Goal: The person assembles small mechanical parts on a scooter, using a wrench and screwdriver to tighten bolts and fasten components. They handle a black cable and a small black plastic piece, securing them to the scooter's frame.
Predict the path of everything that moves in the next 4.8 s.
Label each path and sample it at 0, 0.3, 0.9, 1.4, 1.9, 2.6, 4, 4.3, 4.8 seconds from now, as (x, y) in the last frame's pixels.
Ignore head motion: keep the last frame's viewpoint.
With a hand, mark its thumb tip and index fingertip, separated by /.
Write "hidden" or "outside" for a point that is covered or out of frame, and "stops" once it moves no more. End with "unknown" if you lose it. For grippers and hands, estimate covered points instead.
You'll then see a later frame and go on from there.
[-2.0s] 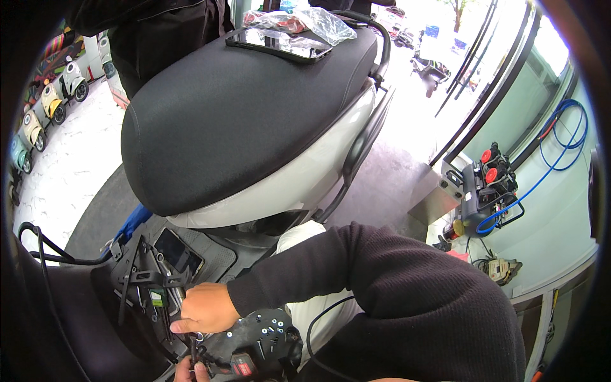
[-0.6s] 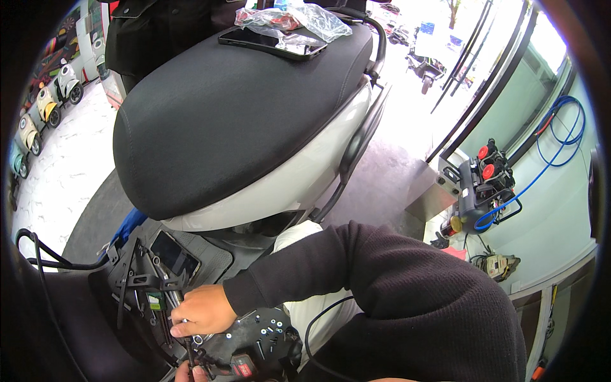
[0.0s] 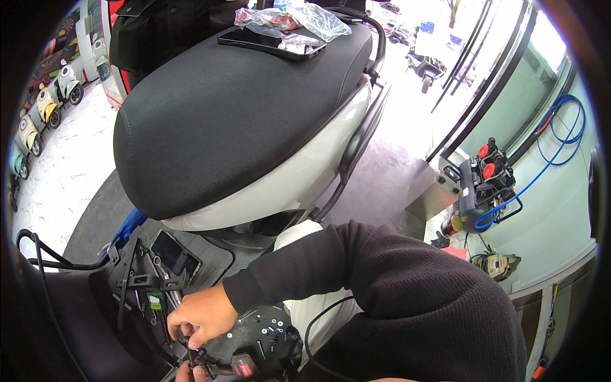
right hand: (180, 347)/(200, 343) (184, 342)/(193, 334) (196, 347)/(185, 343) (194, 343)/(180, 340) (185, 341)/(189, 342) (195, 348)/(205, 339) (196, 351)/(190, 343) (187, 350)/(201, 345) (196, 347)/(203, 340)

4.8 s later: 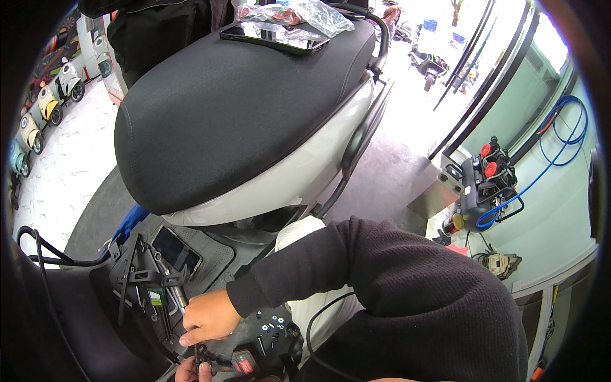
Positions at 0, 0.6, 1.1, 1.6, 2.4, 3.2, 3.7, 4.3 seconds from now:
right hand: (196, 343)/(203, 337) (192, 340)/(203, 336) (192, 341)/(191, 341) (178, 338)/(199, 345) (187, 345)/(206, 344) (207, 356)/(205, 346) (216, 359)/(206, 351) (210, 359)/(208, 349)

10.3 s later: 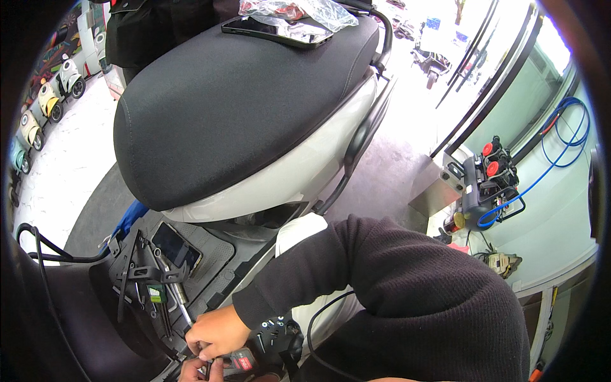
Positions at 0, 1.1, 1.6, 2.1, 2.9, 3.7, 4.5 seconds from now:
right hand: (207, 358)/(202, 354) (208, 359)/(203, 353) (208, 357)/(203, 352) (202, 357)/(197, 349) (221, 358)/(213, 346) (216, 365)/(213, 349) (214, 362)/(207, 353)

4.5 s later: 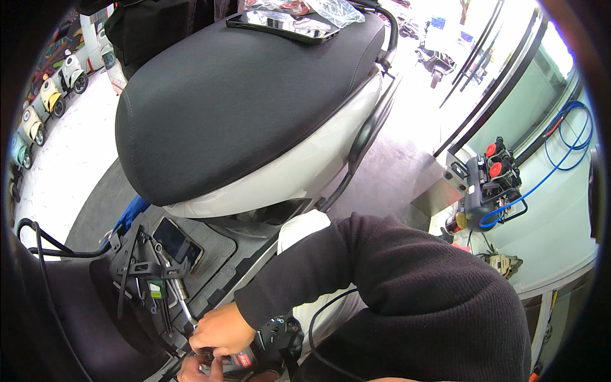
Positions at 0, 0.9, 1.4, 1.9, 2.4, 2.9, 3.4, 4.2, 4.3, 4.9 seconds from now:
left hand: (218, 358)/(204, 357) (220, 357)/(207, 359) (220, 358)/(207, 359) (220, 358)/(208, 360) (220, 358)/(208, 359) (220, 358)/(208, 358) (219, 357)/(207, 356) (206, 354)/(195, 346) (204, 354)/(193, 347) (211, 356)/(199, 352)
right hand: (214, 359)/(207, 350) (210, 355)/(215, 342) (219, 358)/(209, 355) (217, 360)/(211, 351) (219, 357)/(209, 354) (216, 354)/(210, 346) (220, 356)/(211, 350) (209, 351)/(199, 344) (210, 349)/(200, 341) (215, 345)/(208, 338)

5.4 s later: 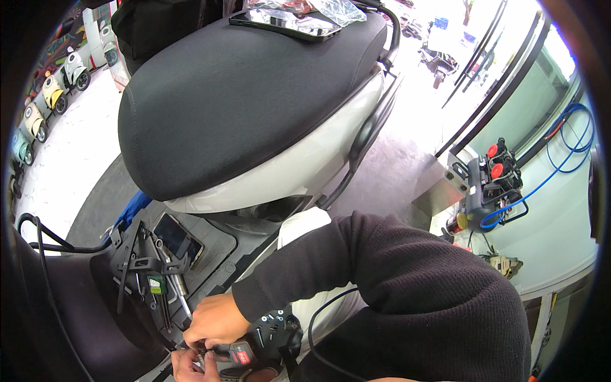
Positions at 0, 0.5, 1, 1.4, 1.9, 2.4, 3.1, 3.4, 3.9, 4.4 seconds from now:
right hand: (211, 348)/(203, 343) (210, 348)/(203, 347) (213, 339)/(209, 333) (213, 350)/(206, 348) (210, 352)/(206, 346) (213, 342)/(211, 335) (210, 355)/(209, 343) (213, 353)/(218, 340) (207, 355)/(220, 342) (210, 358)/(222, 343)

